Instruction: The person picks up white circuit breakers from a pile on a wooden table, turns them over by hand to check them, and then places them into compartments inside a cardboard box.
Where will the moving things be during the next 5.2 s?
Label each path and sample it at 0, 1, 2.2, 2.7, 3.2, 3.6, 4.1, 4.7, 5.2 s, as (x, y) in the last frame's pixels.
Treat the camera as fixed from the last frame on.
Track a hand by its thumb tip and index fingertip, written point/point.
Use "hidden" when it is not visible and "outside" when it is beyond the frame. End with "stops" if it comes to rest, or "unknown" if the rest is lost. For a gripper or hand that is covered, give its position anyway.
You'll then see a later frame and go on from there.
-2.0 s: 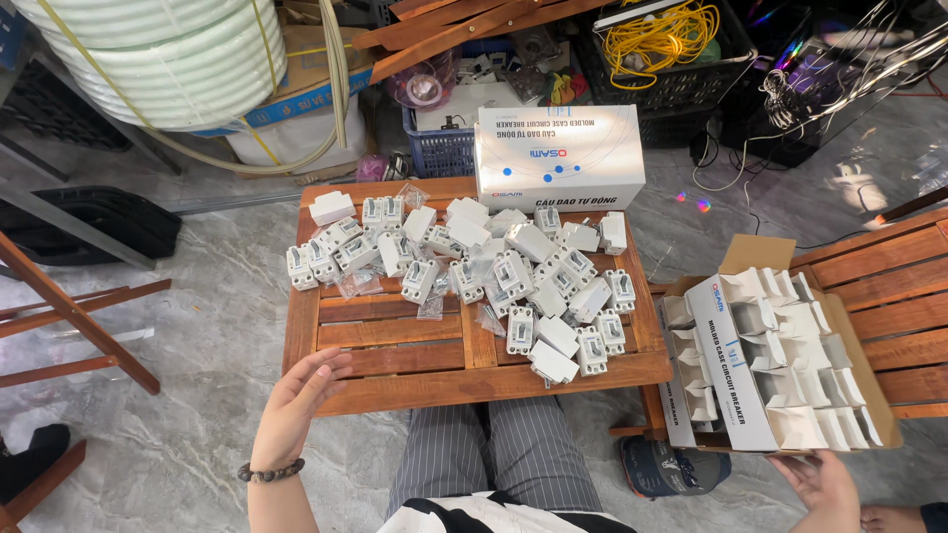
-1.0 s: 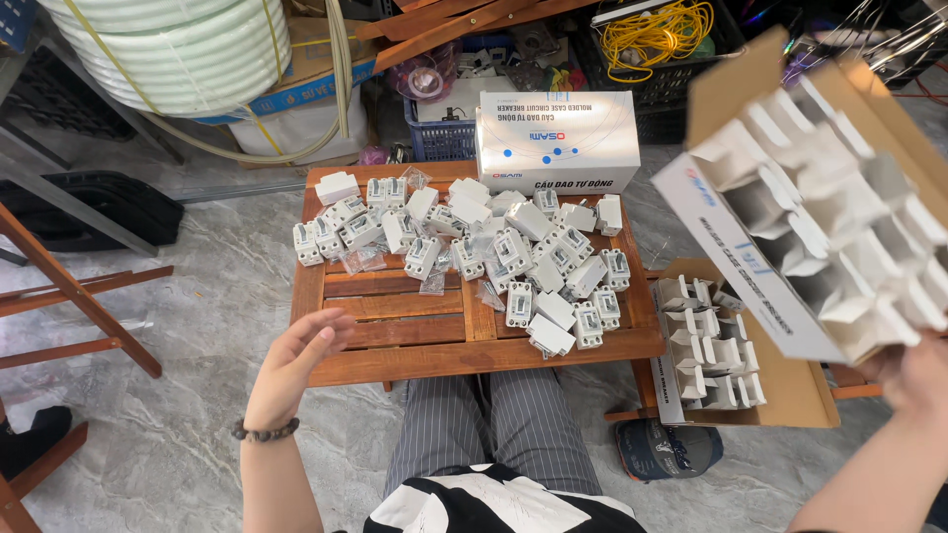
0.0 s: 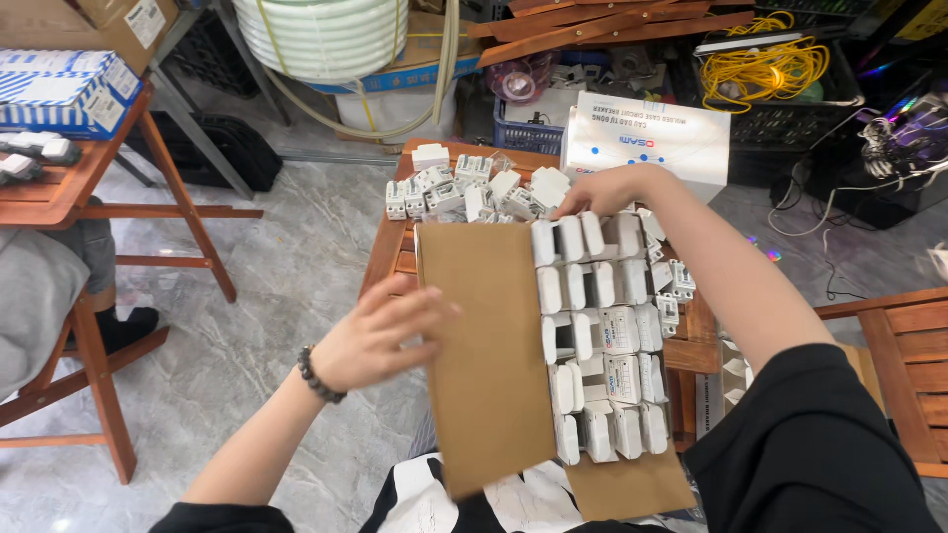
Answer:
open cardboard carton of small boxes: (590, 341) (470, 432) (537, 402) (517, 373) stops
white circuit breaker: (491, 226) (491, 226) (491, 226) (491, 226) (486, 221) (505, 227) (556, 285) (539, 290) (546, 297)
left hand: (436, 336)/(441, 348) (430, 481)/(404, 462) (515, 526)/(507, 495) (472, 346)/(485, 337) (493, 235)/(474, 223) (509, 248)/(493, 226) (544, 298)/(550, 267) (548, 293)/(539, 268) (535, 282)/(544, 278)
right hand: (580, 237)/(551, 232) (388, 353)/(366, 351) (640, 399)/(648, 399) (632, 354)/(677, 329) (524, 276)/(523, 266) (542, 276)/(552, 254) (545, 307)/(558, 268) (535, 307)/(550, 278) (538, 317)/(554, 285)

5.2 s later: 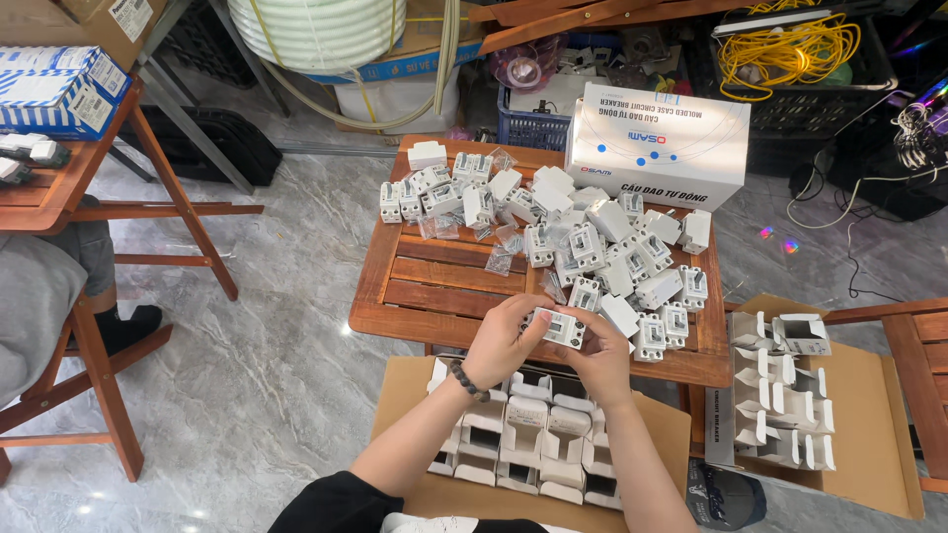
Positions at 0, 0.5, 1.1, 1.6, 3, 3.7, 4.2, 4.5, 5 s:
left hand: (546, 313)/(555, 306) (553, 345)/(563, 311) (541, 316)/(552, 290) (535, 302)/(549, 300) (556, 333)/(554, 296) (552, 345)/(546, 297) (548, 340)/(532, 279) (547, 338)/(541, 295) (539, 344)/(532, 304)
right hand: (548, 345)/(566, 311) (544, 329)/(565, 314) (547, 335)/(561, 289) (541, 338)/(552, 305) (565, 321)/(582, 301) (537, 348)/(557, 304) (565, 338)/(580, 307) (593, 341)/(602, 307) (579, 345)/(576, 306)

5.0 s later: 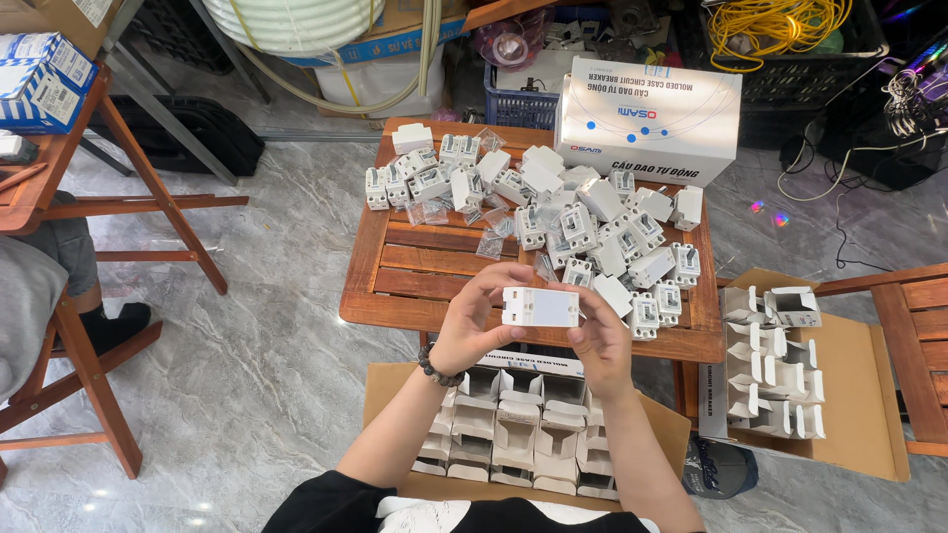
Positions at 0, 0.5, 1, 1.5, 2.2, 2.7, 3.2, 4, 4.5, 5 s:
white circuit breaker: (541, 308) (531, 316) (541, 319) (530, 282) (517, 298) (506, 296) (506, 296) (509, 298) (518, 278) (527, 303)
small white packaging box: hidden hidden hidden (478, 350) (478, 350) (478, 350) (486, 342) (564, 310) (513, 321) (519, 329)
left hand: (528, 327)/(520, 287) (533, 337)/(527, 296) (545, 339)/(545, 300) (532, 300)/(538, 267) (516, 311)/(523, 286) (481, 360)/(477, 342) (485, 348)/(483, 340) (495, 312)/(501, 285) (506, 275)/(515, 263) (519, 296)/(520, 287)
right hand: (569, 326)/(566, 287) (546, 343)/(558, 290) (546, 341)/(560, 298) (545, 302)/(548, 275) (534, 316)/(539, 299) (507, 343)/(503, 321) (491, 373)/(493, 315) (571, 331)/(575, 300) (529, 336)/(523, 311) (514, 339)/(520, 306)

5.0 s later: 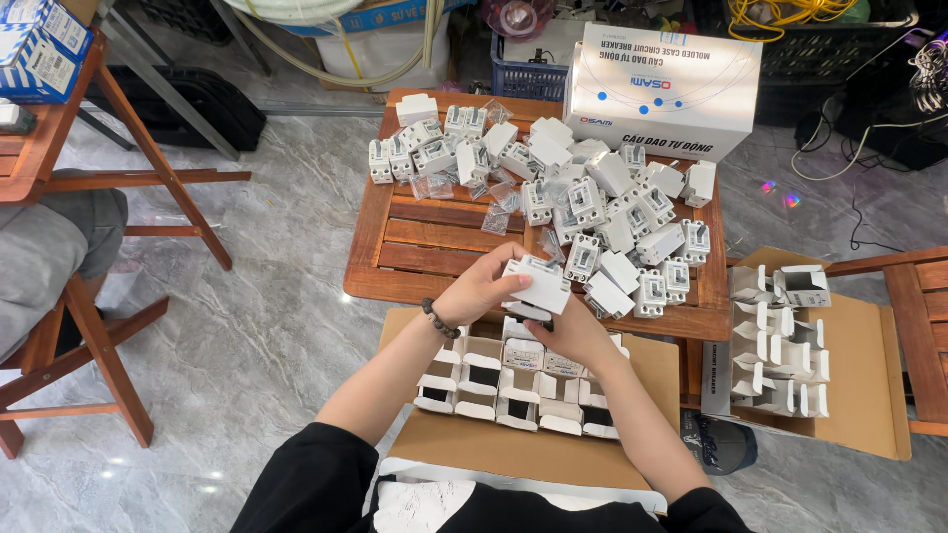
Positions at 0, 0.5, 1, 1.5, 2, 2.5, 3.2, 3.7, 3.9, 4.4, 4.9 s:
white circuit breaker: (538, 284) (537, 292) (553, 312) (521, 294) (530, 273) (503, 280) (507, 292) (510, 285) stops
small white packaging box: (529, 311) (534, 312) (532, 314) (528, 316) (513, 309) (509, 305) (505, 312) (509, 301) (513, 295) (519, 290) (519, 290)
small clear bag of screws: (495, 221) (495, 221) (495, 221) (495, 221) (495, 221) (495, 221) (495, 221) (495, 221) (498, 219) (495, 222) (551, 268)
left hand: (530, 278)/(530, 269) (530, 286)/(531, 276) (551, 305)/(553, 295) (521, 296)/(521, 279) (530, 268)/(523, 260) (500, 293)/(505, 249) (495, 293)/(506, 289) (481, 234)/(491, 231) (485, 251)/(502, 234) (492, 227)/(499, 221) (538, 250)/(542, 221)
right hand: (524, 321)/(530, 288) (547, 296)/(534, 278) (535, 311)/(528, 288) (534, 316)/(528, 293) (511, 312)/(518, 290) (517, 314)/(530, 292) (512, 318)/(525, 293) (522, 305)/(529, 278) (524, 304)/(533, 275) (546, 277)/(560, 242) (549, 284)/(549, 279)

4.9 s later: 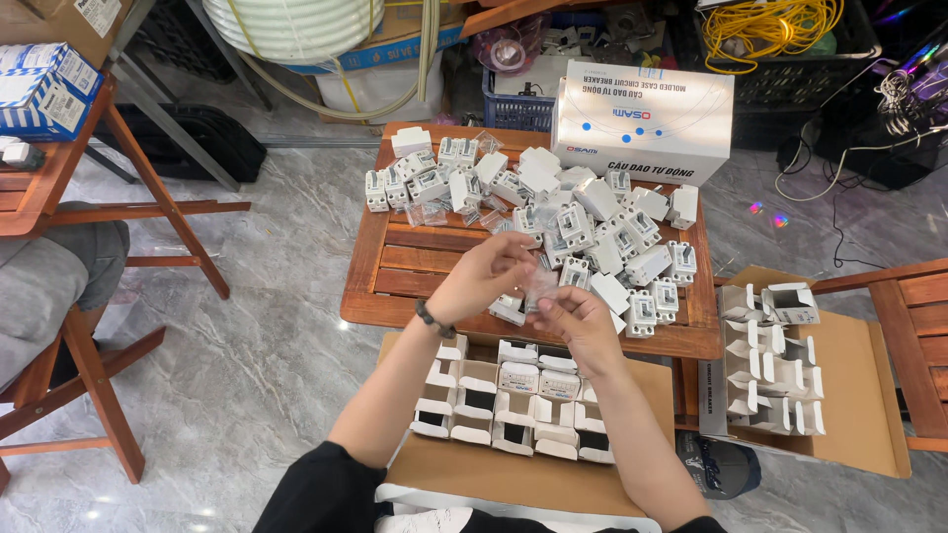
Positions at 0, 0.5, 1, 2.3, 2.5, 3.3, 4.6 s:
small clear bag of screws: (539, 284) (546, 289) (547, 292) (546, 294) (535, 293) (515, 256) (523, 298)
left hand: (529, 269)/(532, 241) (537, 293)/(539, 264) (539, 315)/(543, 307) (531, 307)/(547, 299) (538, 314)/(545, 302) (499, 255)/(496, 247) (514, 280)/(514, 264)
right hand: (541, 301)/(541, 297) (560, 290)/(552, 290) (562, 292)/(556, 289) (555, 299)/(549, 292) (552, 300)/(545, 289) (537, 297)/(533, 276) (528, 312)/(540, 285)

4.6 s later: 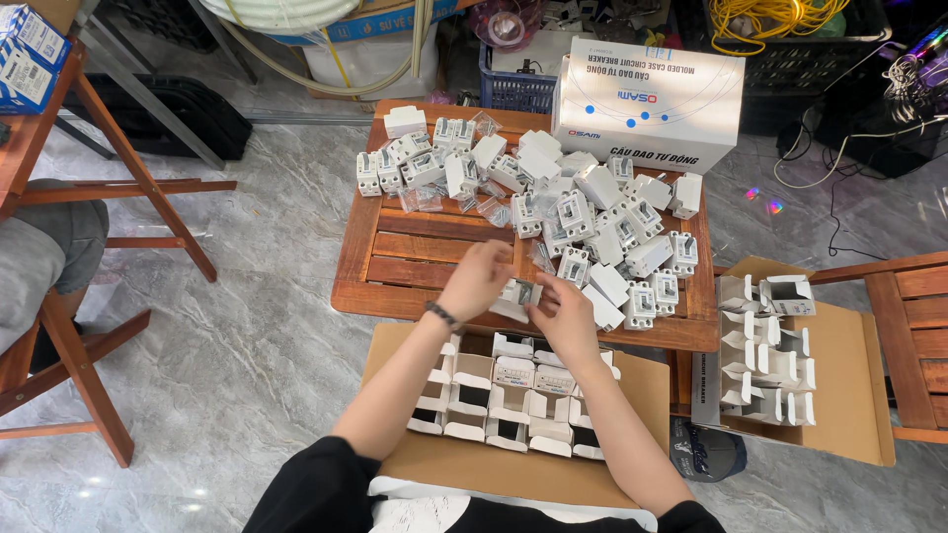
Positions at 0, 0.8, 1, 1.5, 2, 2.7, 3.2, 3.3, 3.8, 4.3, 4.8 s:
small white packaging box: (514, 299) (511, 300) (511, 301) (511, 302) (506, 301) (464, 336) (476, 340) (475, 338) (476, 346) (465, 343) (465, 343)
left hand: (512, 271)/(512, 254) (502, 285)/(507, 277) (505, 283)/(507, 280) (505, 281)/(506, 279) (498, 312)/(511, 283) (458, 347)/(467, 310) (466, 347)/(489, 322) (467, 350)/(477, 326) (462, 355)/(468, 349) (424, 357)/(440, 332) (426, 350)/(423, 341)
right hand: (527, 304)/(539, 277) (527, 289)/(528, 274) (530, 290)/(525, 279) (522, 286)/(522, 282) (510, 288)/(519, 277) (518, 358)/(514, 352) (518, 359)/(513, 354) (518, 359)/(513, 353) (514, 357)/(510, 352) (500, 364)/(496, 359) (504, 363)/(498, 362)

